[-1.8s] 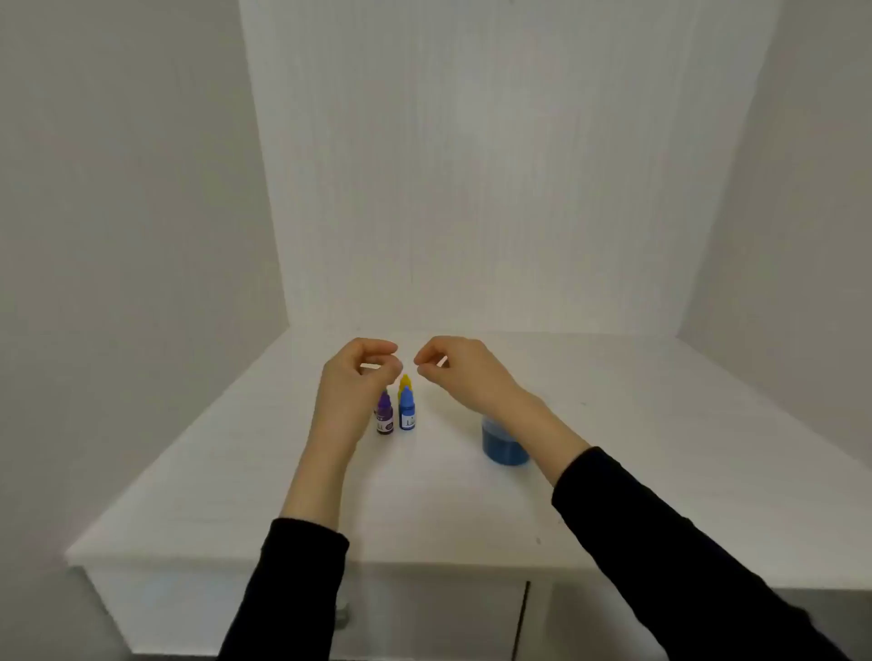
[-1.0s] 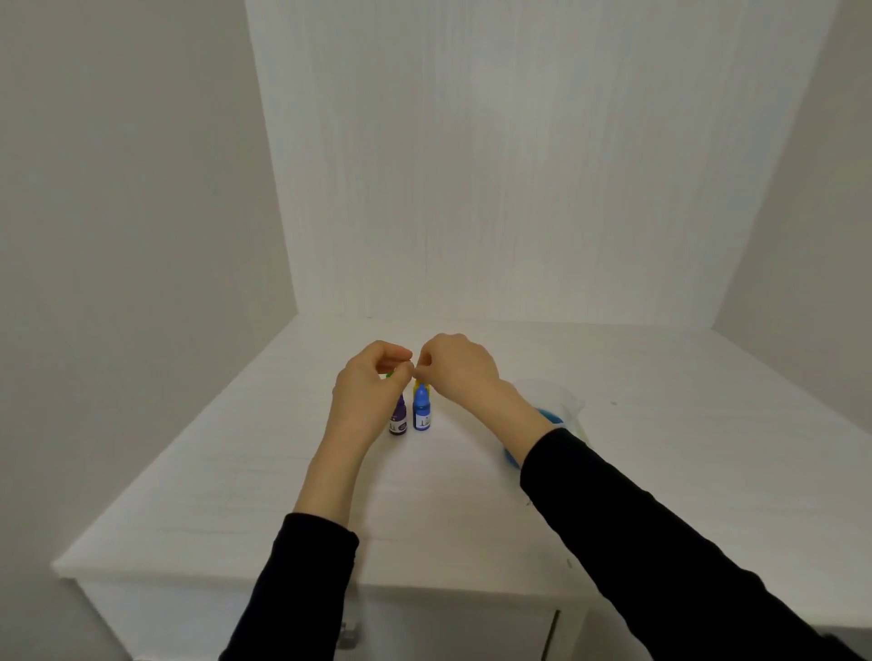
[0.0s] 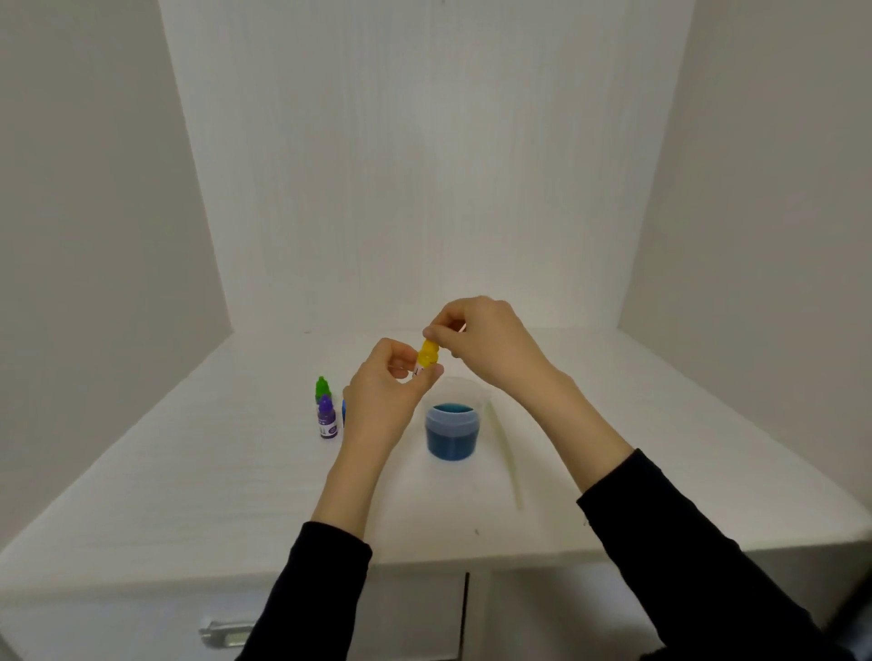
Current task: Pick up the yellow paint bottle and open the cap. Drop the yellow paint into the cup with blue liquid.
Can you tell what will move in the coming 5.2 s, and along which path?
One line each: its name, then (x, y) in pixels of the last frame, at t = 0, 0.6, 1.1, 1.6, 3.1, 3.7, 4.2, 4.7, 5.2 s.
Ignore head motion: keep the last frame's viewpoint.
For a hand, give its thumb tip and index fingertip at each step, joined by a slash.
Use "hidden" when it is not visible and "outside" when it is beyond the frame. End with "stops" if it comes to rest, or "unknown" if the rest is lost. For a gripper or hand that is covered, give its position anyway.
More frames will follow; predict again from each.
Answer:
yellow paint bottle: (424, 365) (436, 371) (443, 380) (423, 375) (409, 332) (441, 317) (446, 326) stops
yellow bottle cap: (431, 348) (440, 345) (444, 342) (446, 342) (510, 361) (504, 368) stops
left hand: (439, 361)/(416, 359) (448, 363)/(426, 363) (433, 372)/(456, 373) (414, 357)/(438, 355) (412, 316)/(424, 340) (455, 308)/(435, 327) (461, 320)/(439, 335) stops
right hand: (428, 325)/(429, 333) (432, 339)/(437, 345) (446, 340)/(427, 344) (435, 342)/(424, 340) (496, 360)/(496, 363) (490, 368)/(493, 368) stops

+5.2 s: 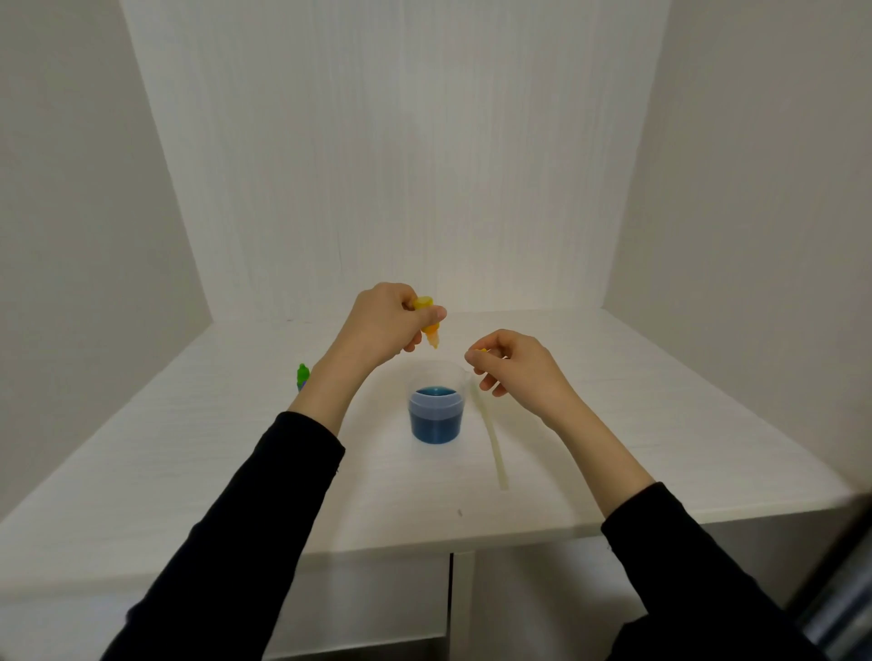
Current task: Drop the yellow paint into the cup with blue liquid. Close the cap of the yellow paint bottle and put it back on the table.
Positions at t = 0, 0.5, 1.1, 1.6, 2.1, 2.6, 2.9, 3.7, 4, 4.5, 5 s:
yellow paint bottle: (425, 309) (421, 311) (413, 309) (390, 320) (380, 329) (391, 336) (404, 342) (398, 327) (395, 331) (360, 332) (319, 363)
yellow bottle cap: (482, 352) (481, 350) (471, 340) (431, 329) (409, 325) (401, 317) (411, 326) (406, 310) (402, 318) (364, 307) (313, 341)
left hand: (442, 304)/(422, 322) (437, 307)/(417, 322) (425, 300)/(414, 321) (396, 312)/(407, 322) (390, 314)/(395, 323) (399, 335)/(400, 329) (412, 339)/(411, 337) (413, 330)/(397, 322) (410, 334)/(394, 329) (375, 317)/(376, 302) (322, 344)/(315, 341)
right hand: (470, 350)/(471, 352) (468, 353)/(470, 353) (466, 341)/(465, 339) (432, 333)/(428, 320) (412, 329)/(410, 315) (414, 298)/(401, 310) (402, 293)/(422, 328) (416, 292)/(401, 301) (415, 307)/(405, 313) (403, 313)/(402, 290) (417, 333)/(403, 331)

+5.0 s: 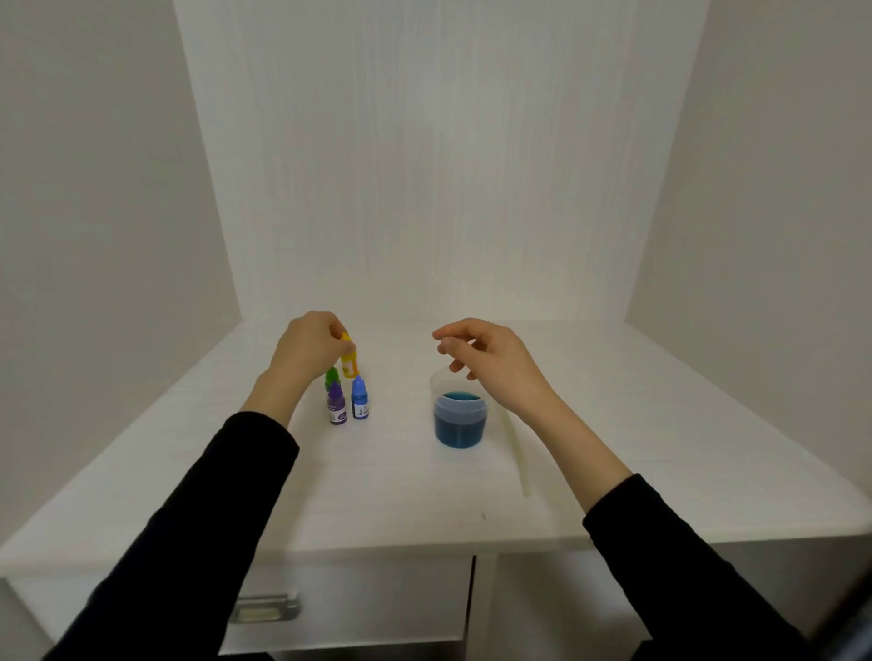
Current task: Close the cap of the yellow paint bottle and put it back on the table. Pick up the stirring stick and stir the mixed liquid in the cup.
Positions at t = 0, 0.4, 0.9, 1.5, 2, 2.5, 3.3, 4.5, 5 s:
yellow paint bottle: (350, 364) (348, 388) stops
yellow bottle cap: (346, 342) (346, 373) stops
translucent stirring stick: (515, 439) (515, 439) (515, 439) (515, 439) (520, 435) (523, 377) (480, 300) (468, 314) (460, 328)
left hand: (351, 345)/(344, 343) (350, 376)/(348, 373) (353, 351)/(350, 353) (484, 365)/(491, 349) (503, 407)/(518, 393) (491, 396)/(503, 372) (461, 331)/(444, 298) (477, 420)/(470, 377) (476, 421)/(474, 366)
right hand: (447, 339)/(433, 336) (462, 343)/(448, 340) (493, 350)/(478, 346) (500, 421)/(511, 393) (510, 422)/(516, 402) (516, 359)/(496, 364) (470, 306)/(465, 310) (459, 320)/(456, 329) (449, 348)/(443, 353)

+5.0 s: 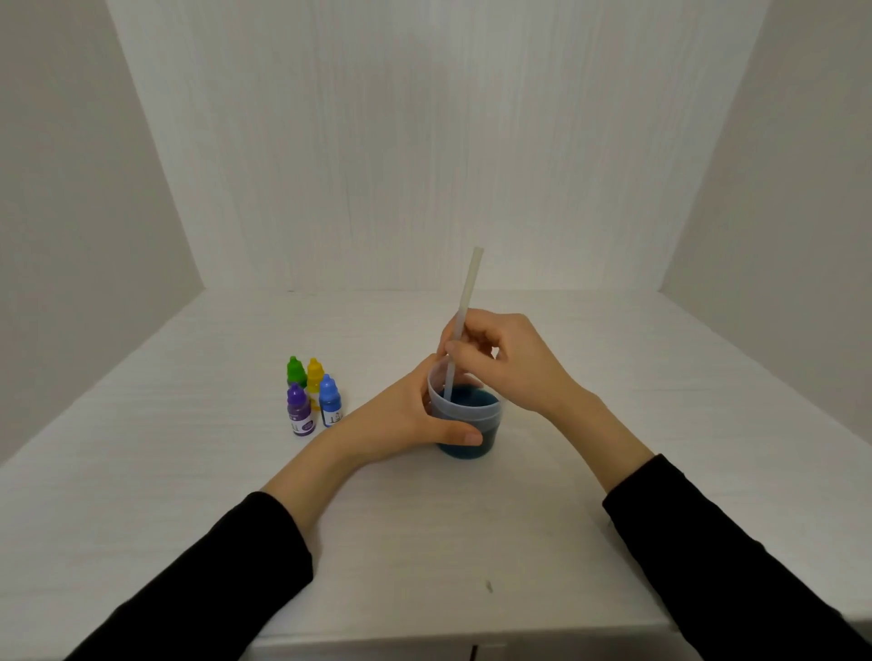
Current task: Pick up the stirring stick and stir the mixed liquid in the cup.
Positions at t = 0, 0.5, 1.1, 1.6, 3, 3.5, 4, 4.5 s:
translucent stirring stick: (461, 324) (475, 326) (469, 335) (461, 332) (468, 328) (488, 326) (468, 334) (480, 333)
clear plastic cup of blue liquid: (467, 410) (467, 409) (468, 410) (469, 409) (463, 392) (457, 382) (460, 395) (462, 407)
left hand: (481, 436)/(480, 360) (483, 434)/(477, 369) (481, 435)/(476, 367) (484, 434)/(478, 368) (483, 428)/(467, 353) (477, 424)/(460, 344) (481, 427)/(467, 353) (476, 432)/(469, 371)
right hand: (446, 340)/(438, 348) (466, 334)/(460, 344) (460, 354)/(453, 368) (450, 338)/(441, 344) (458, 331)/(451, 343) (476, 331)/(473, 345) (452, 340)/(442, 353) (467, 333)/(469, 347)

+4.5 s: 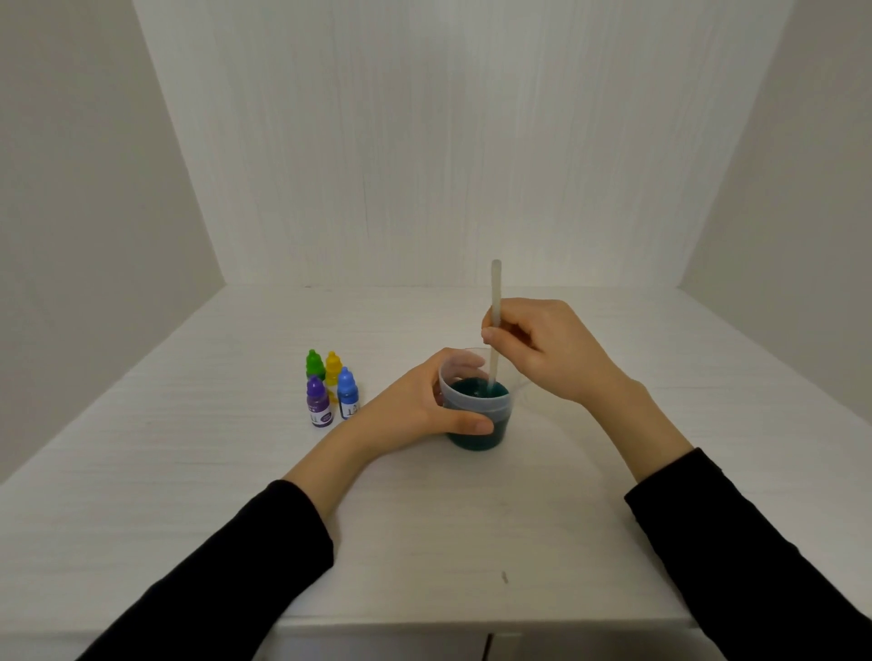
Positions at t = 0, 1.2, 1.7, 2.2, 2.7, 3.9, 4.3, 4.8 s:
translucent stirring stick: (496, 327) (499, 324) (491, 327) (479, 333) (494, 327) (488, 326) (474, 328) (507, 320)
right hand: (483, 328)/(485, 341) (485, 325)/(487, 339) (475, 344)/(477, 361) (468, 331)/(463, 339) (481, 340)/(486, 359) (472, 343)/(475, 361) (458, 337)/(453, 339) (491, 317)/(499, 336)

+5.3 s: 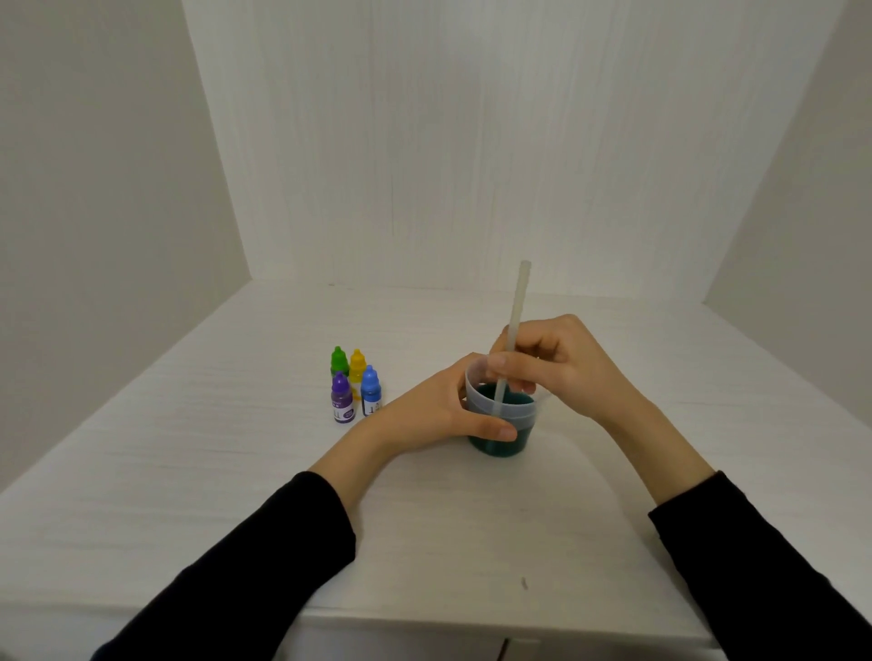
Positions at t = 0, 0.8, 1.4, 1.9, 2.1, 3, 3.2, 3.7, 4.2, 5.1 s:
translucent stirring stick: (511, 338) (531, 326) (499, 345) (492, 326) (513, 320) (488, 323) (492, 325) (526, 333) (502, 332) (518, 338)
right hand: (484, 353)/(486, 367) (515, 327)/(525, 344) (482, 352)/(478, 364) (488, 337)/(481, 330) (506, 337)/(500, 329) (480, 358)/(474, 349) (484, 344)/(478, 336) (521, 353)/(515, 349) (490, 363)/(483, 357) (510, 361)/(505, 362)

